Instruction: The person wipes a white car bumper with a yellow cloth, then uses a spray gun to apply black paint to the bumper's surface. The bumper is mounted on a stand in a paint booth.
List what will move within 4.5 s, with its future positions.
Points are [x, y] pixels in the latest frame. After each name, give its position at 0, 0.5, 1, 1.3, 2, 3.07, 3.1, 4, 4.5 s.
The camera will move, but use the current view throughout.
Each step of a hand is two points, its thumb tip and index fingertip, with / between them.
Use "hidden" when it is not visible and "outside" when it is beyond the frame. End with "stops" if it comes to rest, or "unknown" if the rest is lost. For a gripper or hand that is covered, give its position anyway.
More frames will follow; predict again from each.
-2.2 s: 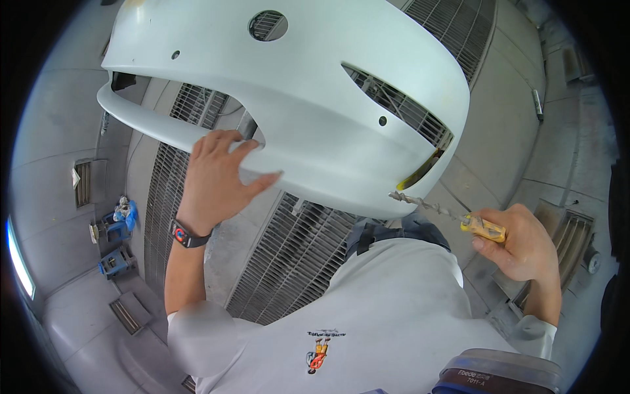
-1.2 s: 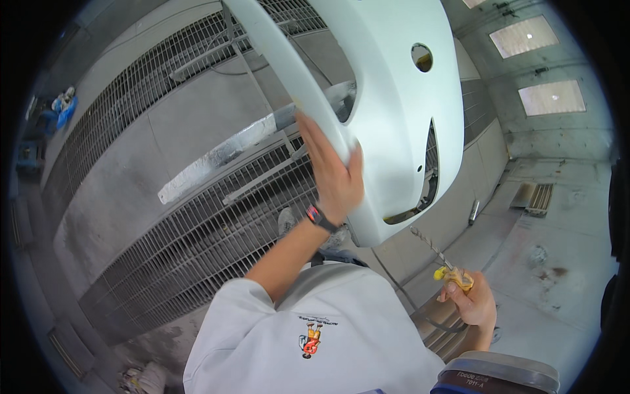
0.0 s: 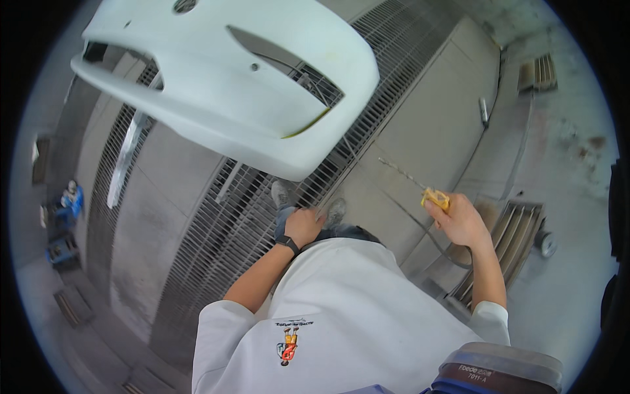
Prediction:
yellow air blow gun: [431, 196] [416, 240] [429, 213] [430, 207] [400, 256] [481, 312] [486, 316] [474, 322] [474, 322]
metal spray gun with gray cup: [544, 243] [544, 243] [544, 243] [544, 243] [544, 243] [544, 243] [544, 243] [532, 223] [600, 210]
gray air hose with green coupler: [438, 246] [440, 210] [449, 179] [445, 169] [434, 238] [441, 316] [440, 317] [497, 255] [511, 258]
left hand: [324, 218]/[311, 199] [301, 168]/[313, 156] [354, 98]/[360, 86] [349, 95]/[355, 94] [261, 214]/[258, 209] [491, 320]/[499, 317] [493, 324]/[502, 321] [531, 229]/[546, 239] [592, 230]/[602, 221]
right hand: [426, 208]/[432, 212] [429, 242]/[424, 246] [442, 204]/[438, 218] [442, 194]/[438, 210] [410, 264]/[408, 261] [445, 313]/[444, 312] [444, 315]/[442, 313] [489, 278]/[490, 275] [509, 256]/[514, 252]

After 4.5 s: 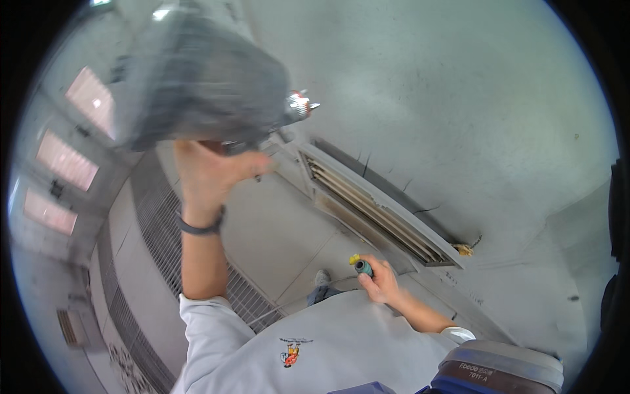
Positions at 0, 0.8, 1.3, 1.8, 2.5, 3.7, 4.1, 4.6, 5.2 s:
metal spray gun with gray cup: [231, 98] outside hidden hidden hidden outside outside outside outside
gray air hose with green coupler: [362, 268] outside outside outside outside outside outside outside outside
right hand: [358, 277]/[356, 260] outside outside unknown

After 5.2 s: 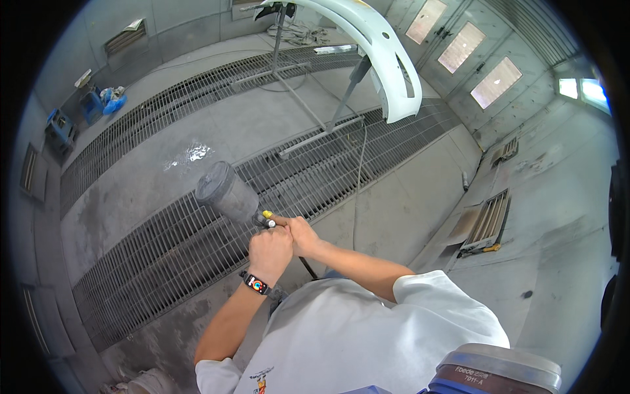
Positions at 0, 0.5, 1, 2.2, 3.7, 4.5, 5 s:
metal spray gun with gray cup: [244, 205] [270, 189] [303, 170] [573, 194] [294, 11] outside outside
gray air hose with green coupler: [308, 268] [340, 263] [356, 259] [425, 271] [242, 75] [240, 27] [215, 1]
left hand: [288, 231]/[279, 241] [318, 260]/[313, 261] [349, 271]/[351, 252] [326, 250]/[313, 258] [194, 108]/[189, 113] [229, 48]/[225, 52] [224, 35]/[223, 37]
right hand: [277, 233]/[270, 217] [286, 212]/[286, 208] [314, 191]/[311, 184] [572, 226]/[549, 194] [297, 12]/[292, 23] outside/[283, 1] outside

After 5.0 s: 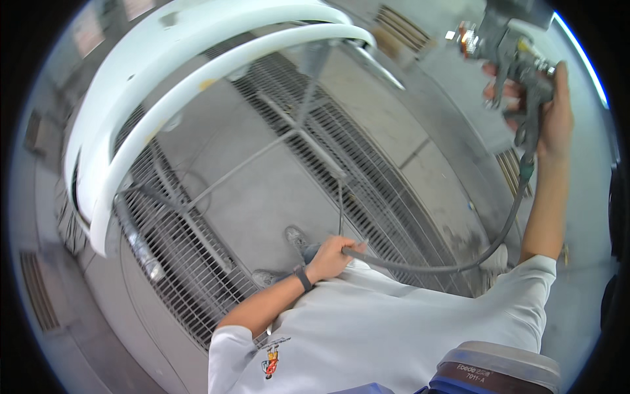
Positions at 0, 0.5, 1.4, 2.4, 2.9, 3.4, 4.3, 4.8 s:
metal spray gun with gray cup: [507, 44] [587, 148] [473, 107] [111, 187] [208, 90] [345, 49] [359, 60] [186, 147]
gray air hose with green coupler: [448, 269] [490, 274] [393, 299] [242, 296] [273, 259] [336, 196] [307, 191] [253, 275]
left hand: [364, 248]/[350, 255] [405, 245]/[403, 247] [272, 297]/[269, 312] [219, 318]/[227, 325] [223, 288]/[224, 299] [258, 237]/[250, 250] [231, 246]/[226, 259] [207, 302]/[207, 306]
right hand: [557, 66]/[499, 56] [605, 177]/[581, 145] [496, 149]/[449, 143] [128, 198]/[132, 195] [225, 109]/[222, 109] [359, 63]/[345, 68] [360, 74]/[346, 77] [208, 171]/[202, 158]

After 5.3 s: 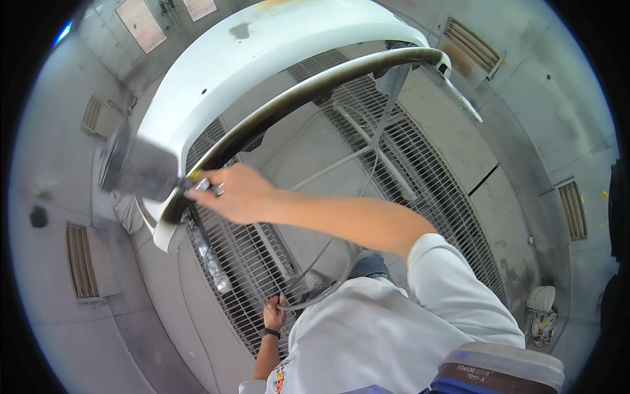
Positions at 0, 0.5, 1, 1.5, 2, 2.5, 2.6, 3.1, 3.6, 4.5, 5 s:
metal spray gun with gray cup: [169, 179] [426, 45] [474, 60] [476, 73] [463, 40] [327, 31] [263, 50] [114, 198] [169, 109] [454, 26] [467, 37]
gray air hose with green coupler: [333, 289] [440, 212] [465, 176] [458, 169] [481, 168] [476, 215] [465, 220] [340, 206] [420, 183] [511, 129] [502, 127]
left hand: [283, 297]/[281, 306] [343, 228]/[334, 237] [382, 201]/[370, 209] [388, 195]/[378, 201] [393, 199]/[385, 203] [356, 232]/[347, 241] [346, 240]/[339, 251] [308, 263]/[311, 272] [333, 251]/[328, 254] [428, 171]/[421, 172] [429, 162]/[421, 163]
right hand: [197, 195]/[204, 185] [443, 60]/[432, 75] [484, 71]/[473, 78] [482, 80]/[473, 86] [472, 44]/[468, 59] [345, 19]/[360, 44] [277, 35]/[304, 59] [103, 192]/[129, 189] [164, 92]/[201, 100] [465, 23]/[465, 39] [473, 41]/[475, 51]

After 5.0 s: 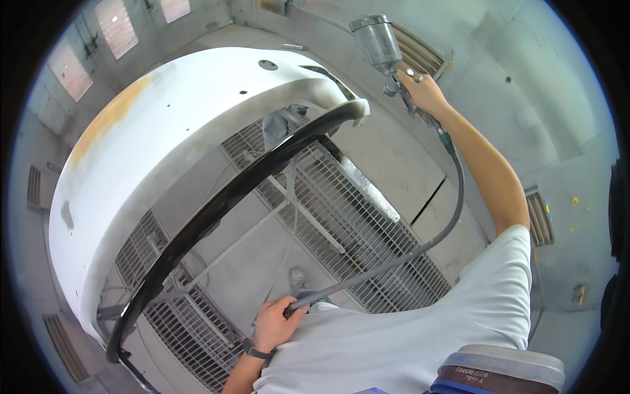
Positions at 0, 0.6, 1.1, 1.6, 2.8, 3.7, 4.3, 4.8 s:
metal spray gun with gray cup: [388, 67] [301, 86] [304, 92] [306, 81] [293, 83] [94, 263] [80, 336] [81, 341]
gray air hose with green coupler: [423, 248] [417, 225] [416, 209] [410, 210] [381, 253] outside outside outside
left hand: [305, 308]/[296, 309] [352, 295]/[340, 279] [356, 284]/[346, 266] [351, 286]/[341, 268] [299, 325]/[291, 322] [219, 382]/[223, 386] outside outside
right hand: [397, 75]/[400, 88] [333, 86]/[330, 77] [338, 91]/[337, 82] [339, 86]/[332, 71] [319, 96]/[326, 94] [109, 281]/[117, 262] [86, 343]/[94, 329] [82, 349]/[83, 331]

